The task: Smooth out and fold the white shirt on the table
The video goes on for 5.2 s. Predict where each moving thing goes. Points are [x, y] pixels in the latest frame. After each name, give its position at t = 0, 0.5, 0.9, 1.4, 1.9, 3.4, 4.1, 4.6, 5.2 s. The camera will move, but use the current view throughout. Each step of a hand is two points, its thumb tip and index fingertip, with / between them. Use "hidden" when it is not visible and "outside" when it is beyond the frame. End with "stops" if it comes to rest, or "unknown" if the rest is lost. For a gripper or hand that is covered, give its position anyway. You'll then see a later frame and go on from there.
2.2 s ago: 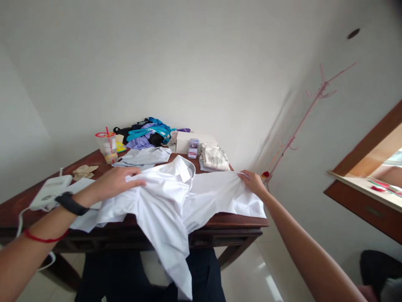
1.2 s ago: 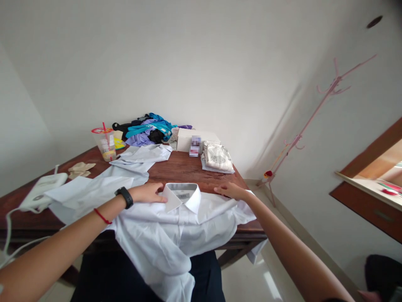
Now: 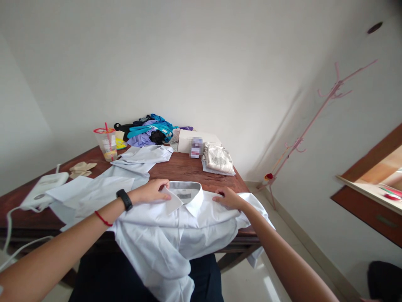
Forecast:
white collared shirt: [180, 226] [181, 206] [180, 214] [180, 217] [180, 217] [179, 219] [180, 219] [187, 223] [186, 225]
left hand: [171, 197]/[166, 191] [175, 161]/[178, 149] [189, 194]/[188, 180] [187, 194]/[188, 182] [187, 194]/[188, 183] [187, 194]/[188, 182] [187, 177]/[184, 179] [186, 169]/[185, 171] [188, 179]/[186, 175]
right hand: [214, 197]/[217, 200] [215, 165]/[214, 164] [196, 186]/[195, 179] [197, 186]/[194, 179] [197, 185]/[195, 179] [218, 212]/[213, 207] [227, 239]/[223, 237] [250, 230]/[245, 233] [249, 252]/[257, 266]

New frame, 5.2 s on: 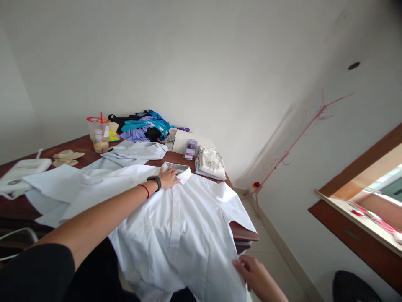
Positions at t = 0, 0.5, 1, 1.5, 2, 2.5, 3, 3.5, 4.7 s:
left hand: [180, 179]/[179, 175] [174, 206]/[174, 200] unknown
right hand: [233, 255]/[239, 269] [203, 214]/[201, 215] [165, 206]/[163, 197] [165, 205]/[164, 195] [165, 205]/[165, 193] [165, 205]/[165, 194] [177, 194]/[174, 186] [182, 200]/[187, 189] [184, 178]/[187, 171]

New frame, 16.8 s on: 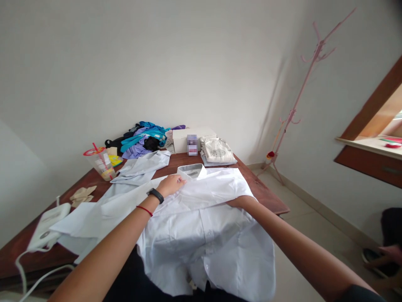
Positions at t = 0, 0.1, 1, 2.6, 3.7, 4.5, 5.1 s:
left hand: [186, 181]/[182, 184] [187, 181]/[183, 183] [191, 178]/[196, 176] [194, 183]/[201, 180] [198, 177]/[197, 179] [179, 182]/[173, 179] [180, 214]/[177, 209]

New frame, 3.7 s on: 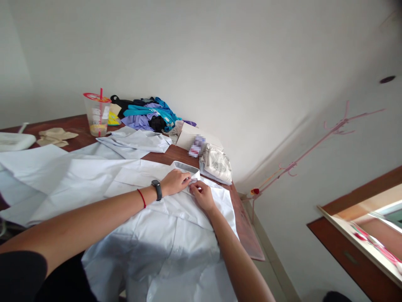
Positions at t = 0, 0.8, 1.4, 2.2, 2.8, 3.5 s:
left hand: [191, 180]/[189, 182] [170, 176]/[165, 169] [157, 211]/[156, 204] [150, 190]/[149, 183] [164, 178]/[161, 177] [149, 181]/[143, 178]
right hand: [192, 186]/[190, 190] [191, 188]/[189, 182] [193, 187]/[197, 198] [190, 201]/[191, 201] [194, 229]/[195, 228] [228, 233]/[224, 230]

